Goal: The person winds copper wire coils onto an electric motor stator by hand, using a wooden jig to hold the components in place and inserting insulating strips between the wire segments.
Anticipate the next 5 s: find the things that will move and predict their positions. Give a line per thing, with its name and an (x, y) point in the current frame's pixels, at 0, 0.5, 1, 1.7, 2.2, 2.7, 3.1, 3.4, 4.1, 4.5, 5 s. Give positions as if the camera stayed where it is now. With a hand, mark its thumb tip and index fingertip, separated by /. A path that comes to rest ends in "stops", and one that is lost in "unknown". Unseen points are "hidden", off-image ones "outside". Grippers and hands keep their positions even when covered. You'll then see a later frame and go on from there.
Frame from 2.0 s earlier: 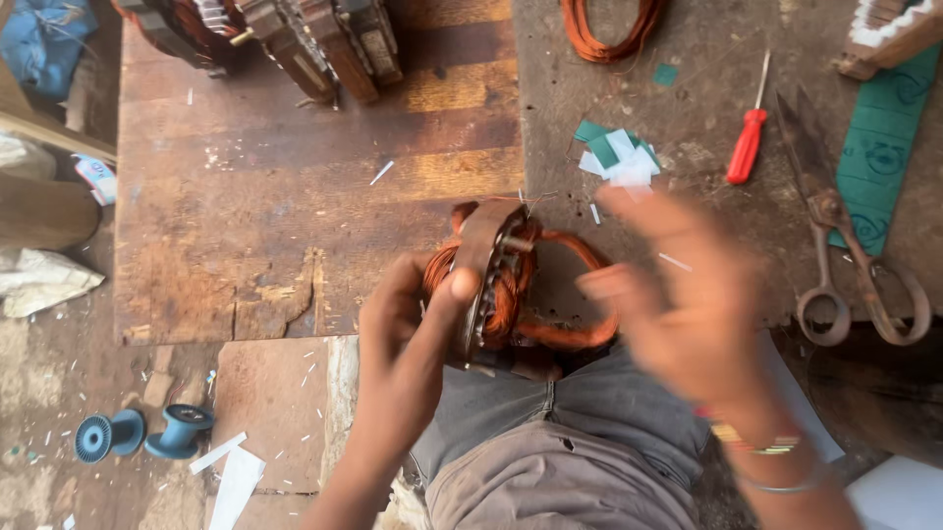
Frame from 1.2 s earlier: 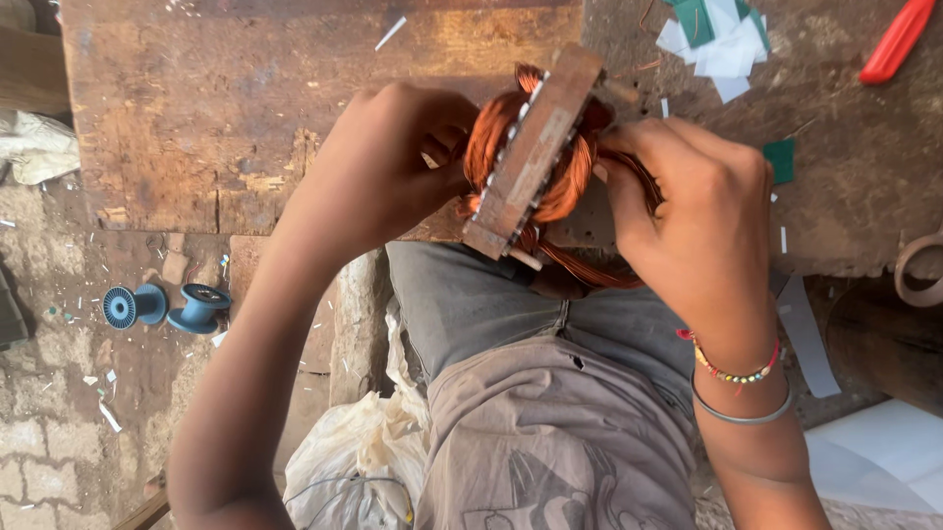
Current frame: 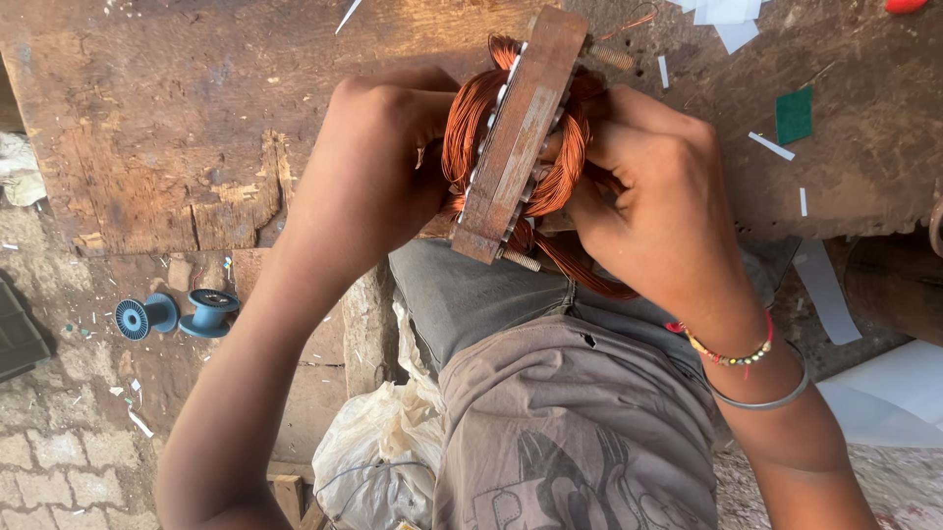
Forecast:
motor stator with copper coils: (520, 135) (513, 145) (503, 182) (513, 177) (518, 171) (511, 178) (516, 182) (511, 183) (494, 199) (492, 202) (501, 193)
left hand: (456, 160)/(483, 128) (445, 161)/(470, 130) (450, 173)/(461, 155) (450, 175)/(453, 159) (458, 176)/(467, 152) (455, 174)/(464, 146) (442, 181)/(469, 151) (422, 188)/(462, 142) (438, 196)/(452, 179) (444, 189)/(462, 156) (458, 181)/(462, 170)
right hand: (574, 171)/(568, 157) (583, 168)/(583, 149) (563, 187)/(567, 171) (520, 209)/(546, 171) (509, 207)/(539, 177) (514, 217)/(544, 182) (499, 209)/(530, 173) (523, 206)/(532, 168) (507, 211)/(519, 160) (507, 220)/(531, 184) (526, 210)/(551, 199)

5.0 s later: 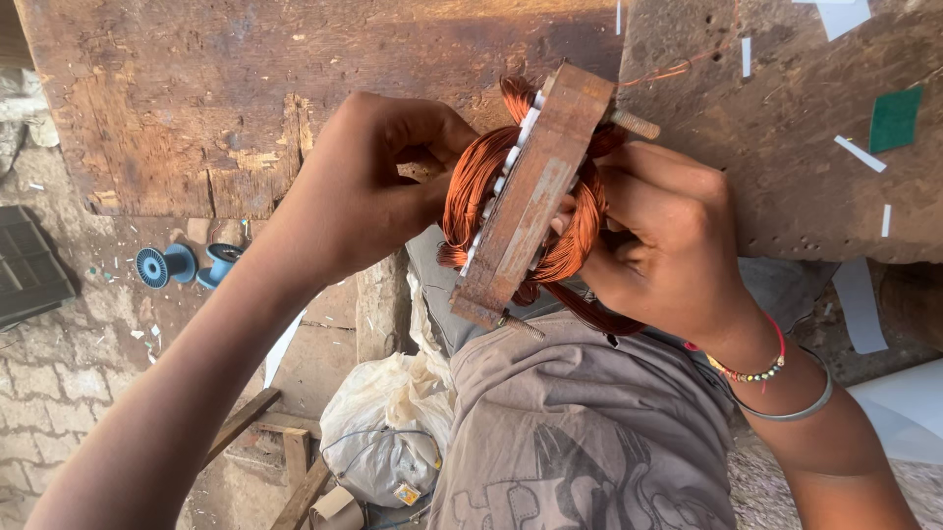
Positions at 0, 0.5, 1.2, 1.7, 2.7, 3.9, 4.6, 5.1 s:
motor stator with copper coils: (532, 196) (523, 201) (539, 202) (531, 205) (537, 201) (555, 231) stops
small white insulating paper piece: hidden hidden hidden hidden hidden (799, 102) (693, 294) (618, 428)
left hand: (487, 182)/(492, 169) (489, 183)/(488, 171) (462, 207)/(483, 190) (449, 188)/(458, 177) (474, 189)/(490, 183) (430, 321)/(425, 307) (619, 424)/(632, 411) (585, 436)/(595, 422)
right hand: (559, 219)/(587, 211) (602, 251)/(603, 250) (596, 261)/(576, 246) (592, 279)/(575, 258) (602, 252)/(576, 242) (763, 186)/(782, 117) (662, 402)/(670, 388) (625, 438)/(635, 414)

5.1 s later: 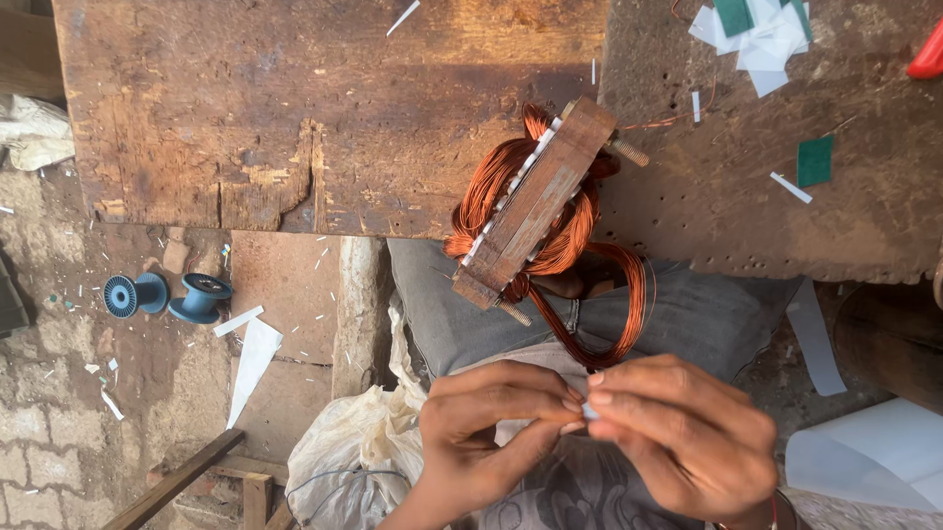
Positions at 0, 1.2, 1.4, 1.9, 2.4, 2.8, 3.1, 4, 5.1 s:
motor stator with copper coils: (533, 205) (529, 199) (528, 193) (509, 195) (517, 208) (528, 203) (534, 183) (521, 229) (516, 173)
left hand: (561, 423)/(569, 407) (479, 191)/(473, 191) (479, 188)/(473, 188) (406, 269)/(406, 127) (533, 343)/(458, 233) (557, 339)/(473, 241) (522, 346)/(467, 326) (591, 309)/(575, 286) (490, 304)/(489, 224)
right hand: (596, 420)/(603, 393) (579, 236)/(576, 232) (573, 232)/(568, 224) (678, 318)/(677, 263) (676, 303)/(647, 319) (613, 336)/(602, 306) (606, 324)/(596, 289) (683, 304)/(685, 247) (682, 206)/(641, 192)

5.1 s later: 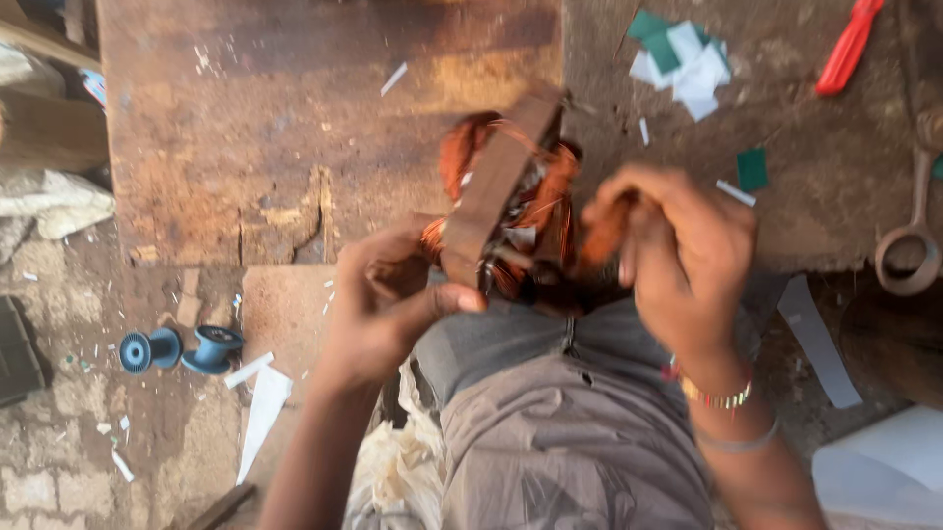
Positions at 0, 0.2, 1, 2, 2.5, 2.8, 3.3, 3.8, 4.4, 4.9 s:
motor stator with copper coils: (501, 191) (486, 209) (502, 228) (495, 238) (504, 245) (508, 247) (501, 246) (494, 227) stops
left hand: (484, 303)/(480, 236) (483, 301)/(476, 253) (495, 239)/(507, 226) (470, 210)/(481, 213) (482, 222)/(486, 215) (481, 217)/(489, 206) (480, 217)/(490, 209) (474, 216)/(471, 184) (458, 224)/(464, 205) (482, 234)/(481, 201)
right hand: (642, 208)/(606, 199) (597, 183)/(580, 179) (573, 234)/(592, 235) (578, 237)/(575, 220) (533, 253)/(564, 240) (521, 256)/(566, 243) (634, 303)/(647, 297) (559, 254)/(555, 252) (572, 227)/(560, 228) (554, 226)/(568, 224)

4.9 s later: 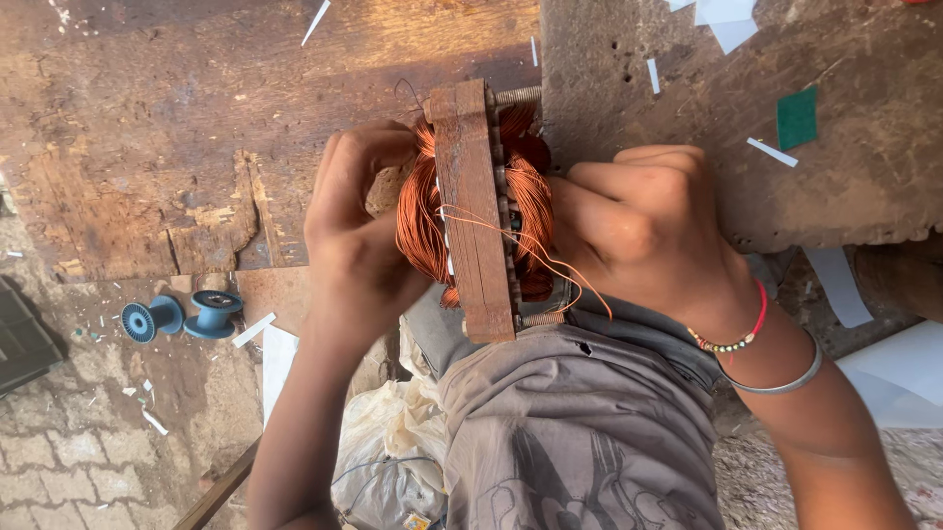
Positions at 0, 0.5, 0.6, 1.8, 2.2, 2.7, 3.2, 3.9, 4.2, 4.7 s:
motor stator with copper coils: (474, 212) (468, 213) (468, 214) (482, 203) (484, 203) (488, 205) (498, 204) (478, 195) (485, 195) (481, 202)
left hand: (455, 227)/(448, 188) (456, 221)/(449, 176) (453, 217)/(449, 174) (465, 223)/(461, 185) (469, 224)/(467, 175) (448, 220)/(455, 168) (448, 218)/(457, 174) (458, 213)/(465, 169) (447, 229)/(464, 183) (462, 213)/(462, 170)
right hand: (546, 209)/(565, 207) (522, 230)/(542, 235) (534, 225)/(538, 223) (519, 224)/(528, 213) (522, 218)/(542, 207) (527, 227)/(524, 175) (540, 237)/(542, 208) (530, 230)/(547, 213) (523, 220)/(546, 207) (529, 231)/(536, 202)

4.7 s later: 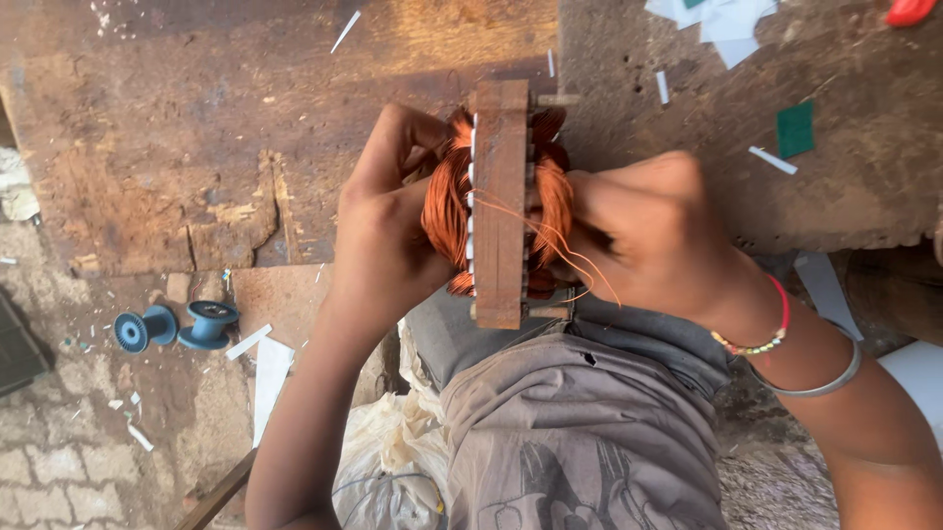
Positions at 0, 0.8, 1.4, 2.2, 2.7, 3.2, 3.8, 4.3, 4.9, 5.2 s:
left hand: (480, 215)/(483, 173) (464, 222)/(475, 179) (465, 214)/(475, 164) (495, 218)/(488, 177) (488, 216)/(487, 182) (481, 221)/(489, 167) (490, 221)/(487, 180) (481, 201)/(478, 173) (473, 221)/(485, 177) (456, 235)/(480, 184)
right hand: (544, 233)/(551, 206) (550, 231)/(556, 201) (563, 231)/(575, 214) (552, 231)/(569, 215) (562, 201)/(571, 186) (551, 220)/(593, 208) (550, 234)/(562, 201) (565, 240)/(597, 216) (552, 256)/(558, 242) (560, 244)/(554, 225)

